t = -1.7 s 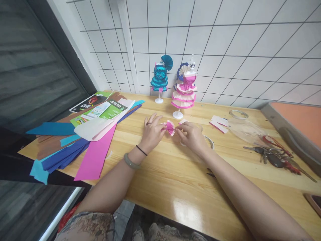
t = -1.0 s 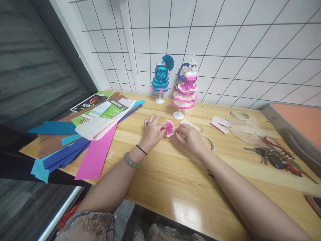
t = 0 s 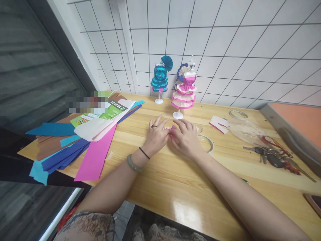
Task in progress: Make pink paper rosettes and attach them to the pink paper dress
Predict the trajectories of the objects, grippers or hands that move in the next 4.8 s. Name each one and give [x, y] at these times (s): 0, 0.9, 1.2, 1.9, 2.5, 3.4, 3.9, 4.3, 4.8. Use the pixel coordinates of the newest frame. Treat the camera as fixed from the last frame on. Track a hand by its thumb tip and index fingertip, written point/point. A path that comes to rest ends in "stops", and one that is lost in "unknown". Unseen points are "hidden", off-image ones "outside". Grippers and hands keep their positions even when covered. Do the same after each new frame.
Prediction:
pink and white pleated paper rosette: [170, 131] [170, 132] [170, 133] [168, 138] [169, 136] [170, 139] [171, 138] [171, 138] [172, 133]
left hand: [169, 133]/[172, 133] [173, 135]/[175, 136] [172, 136]/[175, 136] [170, 131]/[168, 124] [168, 129]/[167, 123] [165, 135]/[170, 134] [167, 135]/[170, 133] [167, 134]/[170, 132] [169, 131]/[167, 121]
right hand: [173, 135]/[170, 130] [175, 137]/[174, 133] [175, 137]/[174, 134] [173, 137]/[172, 135] [175, 135]/[174, 135] [176, 137]/[174, 136] [177, 136]/[175, 136] [177, 137]/[175, 137] [179, 134]/[177, 134]

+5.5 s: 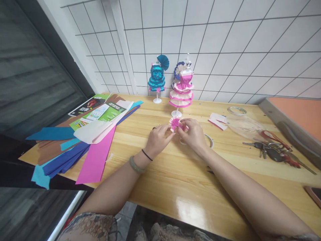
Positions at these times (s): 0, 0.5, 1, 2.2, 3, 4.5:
pink and white pleated paper rosette: [176, 125] [174, 124] [173, 124] [170, 127] [172, 128] [166, 126]
left hand: [174, 134]/[173, 130] [169, 130]/[171, 129] [167, 129]/[168, 128] [170, 129]/[173, 125] [171, 130]/[174, 131] [169, 129]/[165, 126]
right hand: [180, 127]/[179, 128] [178, 129]/[177, 129] [178, 130]/[177, 130] [174, 129]/[171, 129] [174, 131]/[173, 131] [175, 132]/[168, 128]

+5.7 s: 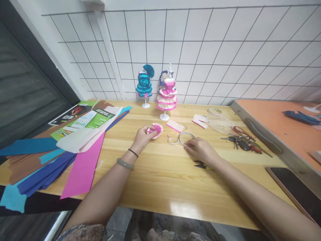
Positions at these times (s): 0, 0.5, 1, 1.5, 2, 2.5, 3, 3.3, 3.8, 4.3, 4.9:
thin roll of white tape: [188, 139] [192, 138] [189, 140] [198, 141] [200, 140] [200, 140] [200, 142] [198, 141] stops
long white tape strip: [173, 141] [173, 141] [170, 141] [164, 132] [152, 139] [165, 164] [178, 165] [171, 183] [176, 189] [167, 185] [167, 185]
left hand: [157, 132]/[155, 130] [153, 132]/[150, 127] [172, 143]/[175, 142] [160, 127]/[160, 129] [170, 142]/[170, 140] [178, 166]/[185, 169] [169, 168]/[179, 174] [178, 148]/[176, 141] [182, 154]/[181, 146] [183, 157]/[182, 149] [184, 158]/[184, 152]
right hand: [187, 146]/[187, 147] [190, 146]/[190, 147] [190, 149]/[189, 150] [197, 141]/[197, 144] [196, 144]/[198, 146] [192, 151]/[184, 148] [187, 151]/[184, 151] [187, 150]/[182, 148] [186, 150]/[181, 148] [191, 141]/[191, 134] [210, 167]/[205, 167]

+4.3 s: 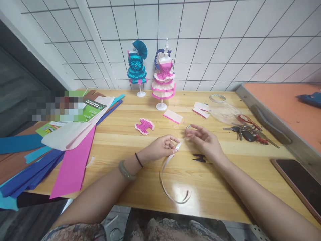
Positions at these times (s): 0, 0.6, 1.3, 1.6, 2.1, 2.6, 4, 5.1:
long white tape strip: [162, 182] [163, 182] [163, 185] [164, 184] [156, 181] [154, 181] [153, 180] [153, 179]
black and yellow thread snips: [204, 159] [207, 159] [197, 154] [196, 154] [192, 154] [187, 153] [188, 154] [190, 153]
left hand: [180, 153]/[179, 144] [181, 154]/[181, 147] [182, 149]/[179, 148] [180, 145]/[177, 147] [180, 146]/[179, 149] [180, 148]/[180, 151] [180, 148]/[179, 150] [178, 146]/[176, 147]
right hand: [190, 134]/[191, 126] [210, 163]/[204, 162] [195, 157]/[192, 153] [193, 158]/[191, 151] [191, 156]/[188, 154] [188, 155]/[186, 153] [188, 156]/[185, 153] [189, 156]/[187, 142]

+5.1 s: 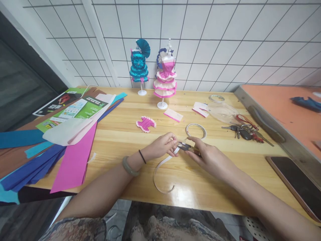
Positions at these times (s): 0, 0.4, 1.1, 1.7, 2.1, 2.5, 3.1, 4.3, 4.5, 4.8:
black and yellow thread snips: [191, 149] [198, 149] [208, 149] hidden hidden hidden hidden [219, 162] stops
left hand: [179, 142]/[177, 143] [180, 141]/[176, 143] [172, 132]/[172, 133] [171, 132]/[173, 138] [168, 127]/[177, 132] [167, 125]/[178, 132] [169, 127]/[178, 133] [172, 129]/[168, 139] [173, 132]/[169, 137] [171, 129]/[171, 135]
right hand: [190, 151]/[187, 139] [197, 151]/[193, 141] [197, 146]/[192, 142] [178, 137]/[175, 136] [180, 135]/[177, 132] [182, 132]/[178, 133] [182, 129]/[181, 133] [172, 135]/[165, 137] [175, 131]/[171, 134] [176, 129]/[176, 134]

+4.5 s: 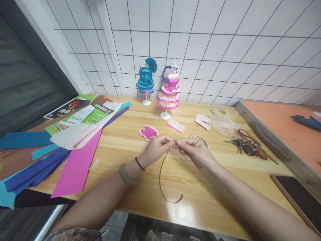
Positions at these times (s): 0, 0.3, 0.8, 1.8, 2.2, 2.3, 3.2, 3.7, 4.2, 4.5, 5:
left hand: [176, 143]/[171, 148] [174, 140]/[174, 145] [130, 114]/[136, 120] [151, 135]/[149, 132] [150, 136]/[149, 135] [149, 136]/[148, 135] [150, 130]/[151, 127] stops
right hand: [177, 142]/[173, 144] [179, 140]/[178, 145] [195, 116]/[195, 115] [199, 111]/[199, 109] [200, 110]/[204, 112] [202, 110]/[205, 108] [198, 117]/[196, 113] [193, 115]/[192, 114] [195, 115]/[194, 113] [193, 115]/[193, 115] [190, 117]/[188, 110]

